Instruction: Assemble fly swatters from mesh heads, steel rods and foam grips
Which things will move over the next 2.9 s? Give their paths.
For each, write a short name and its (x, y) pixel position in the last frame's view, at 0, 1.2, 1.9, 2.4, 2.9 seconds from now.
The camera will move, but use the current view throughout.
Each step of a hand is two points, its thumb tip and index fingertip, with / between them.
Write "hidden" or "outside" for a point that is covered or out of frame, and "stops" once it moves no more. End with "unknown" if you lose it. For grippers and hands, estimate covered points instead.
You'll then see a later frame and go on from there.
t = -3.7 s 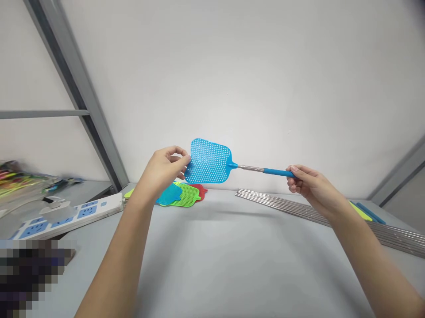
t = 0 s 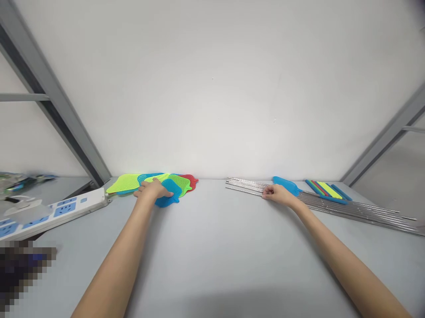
blue mesh swatter head: (166, 193) (203, 222) stops
telescopic steel rod: (319, 209) (303, 212) (262, 206) (252, 189) (241, 191)
left hand: (176, 194)/(157, 182) (242, 171)/(254, 174) (135, 149)/(144, 155) (102, 161)/(100, 163) (115, 160)/(117, 161)
right hand: (264, 196)/(266, 198) (262, 184)/(260, 196) (248, 206)/(241, 210) (280, 193)/(289, 200) (320, 199)/(315, 204)

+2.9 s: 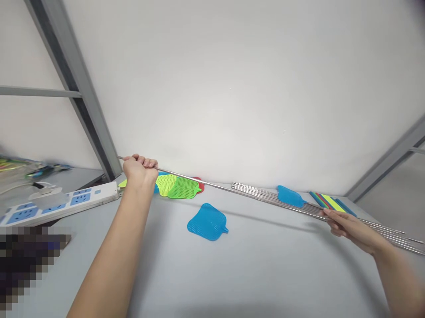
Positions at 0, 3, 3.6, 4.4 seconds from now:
telescopic steel rod: (249, 196) (247, 197) (257, 203) (260, 205)
left hand: (133, 156)/(136, 157) (166, 161)/(182, 170) (186, 170)/(200, 180) (193, 175)/(208, 185)
right hand: (326, 211)/(321, 215) (342, 229)/(348, 239) (340, 228)/(345, 240) (337, 229)/(343, 240)

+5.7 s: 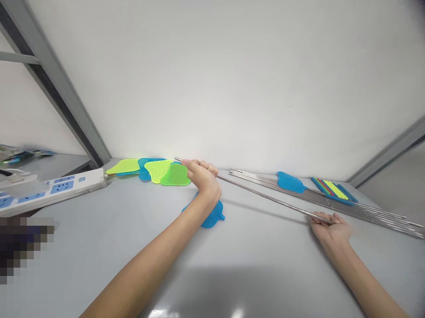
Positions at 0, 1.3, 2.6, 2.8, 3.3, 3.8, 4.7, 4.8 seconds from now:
telescopic steel rod: (256, 192) (253, 193) (218, 178) (209, 179) (183, 179) (176, 191) (200, 192) (201, 193)
left hand: (179, 157)/(198, 170) (178, 156)/(196, 170) (137, 126)/(157, 137) (126, 116)/(145, 130) (128, 105)/(129, 113) (131, 85)/(136, 110) (184, 108)/(186, 131) (183, 106)/(188, 131)
right hand: (330, 216)/(338, 227) (325, 217)/(330, 229) (279, 209)/(278, 216) (269, 218)/(261, 218) (233, 238)/(230, 248) (197, 270)/(222, 271) (201, 268)/(225, 273) (201, 269)/(225, 272)

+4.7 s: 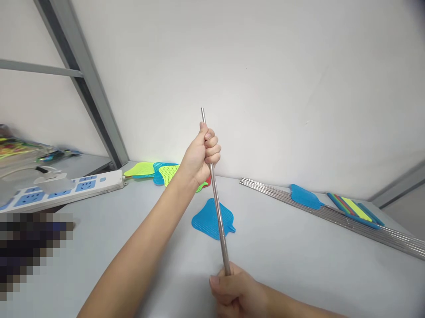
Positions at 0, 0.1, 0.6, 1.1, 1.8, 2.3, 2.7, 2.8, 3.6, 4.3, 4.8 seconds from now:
telescopic steel rod: (217, 202) (218, 203) (222, 205) (225, 205) (228, 208) (222, 207) (216, 211) (216, 211) (221, 215) (222, 214) (229, 221)
left hand: (207, 118)/(207, 140) (207, 117)/(209, 140) (215, 123)/(217, 146) (222, 128)/(220, 150) (226, 130)/(225, 152) (218, 129)/(220, 142) (208, 125)/(206, 135) (212, 128)/(208, 137) (218, 134)/(213, 144) (220, 137)/(212, 148) (235, 148)/(227, 159)
right hand: (214, 283)/(237, 292) (214, 284)/(237, 291) (212, 284)/(237, 295) (213, 284)/(237, 297) (212, 293)/(239, 297) (212, 275)/(234, 289) (209, 283)/(234, 294) (209, 284)/(234, 294) (212, 287)/(237, 295) (215, 283)/(239, 293) (216, 283)/(239, 295)

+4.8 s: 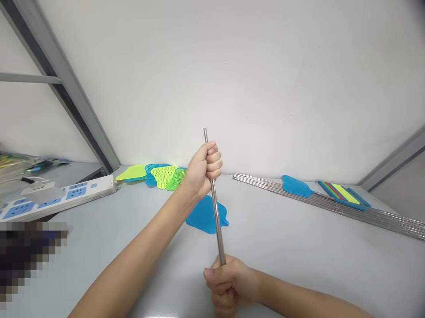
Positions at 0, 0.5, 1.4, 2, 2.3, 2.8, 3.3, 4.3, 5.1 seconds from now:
telescopic steel rod: (216, 215) (226, 225) (226, 234) (227, 238) (226, 240) (225, 241) (223, 234) (223, 241) (222, 241)
left hand: (218, 144)/(210, 155) (235, 159)/(226, 170) (237, 176)/(228, 188) (236, 184)/(229, 195) (234, 187)/(228, 200) (233, 190)/(226, 202) (228, 176)/(225, 184) (234, 188)/(223, 197) (230, 189)/(221, 200)
right hand: (208, 274)/(231, 283) (209, 267)/(231, 282) (209, 261)/(230, 277) unknown

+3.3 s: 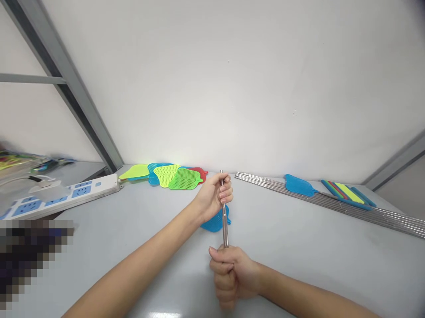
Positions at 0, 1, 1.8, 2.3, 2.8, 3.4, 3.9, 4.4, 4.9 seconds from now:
blue mesh swatter head: (213, 218) (213, 218) (213, 218) (213, 218) (213, 218) (213, 218) (211, 213) (208, 209) (210, 208)
telescopic steel rod: (225, 232) (225, 239) (225, 239) (220, 225) (223, 222) (225, 202) (256, 185) (264, 197) (266, 193)
left hand: (229, 175)/(227, 182) (235, 186)/(225, 196) (232, 188)/(223, 198) (223, 177)/(219, 185) (228, 177)/(223, 186) (223, 176)/(228, 176) (213, 237)/(222, 200) (214, 227)/(212, 194) (221, 222)/(213, 196)
right hand: (213, 248)/(233, 270) (211, 258)/(231, 276) (212, 253)/(231, 272) (223, 227)/(222, 250) (230, 219)/(224, 241) (237, 215)/(232, 226) (270, 196)/(268, 202) (274, 199)/(265, 204) (276, 204)/(268, 196)

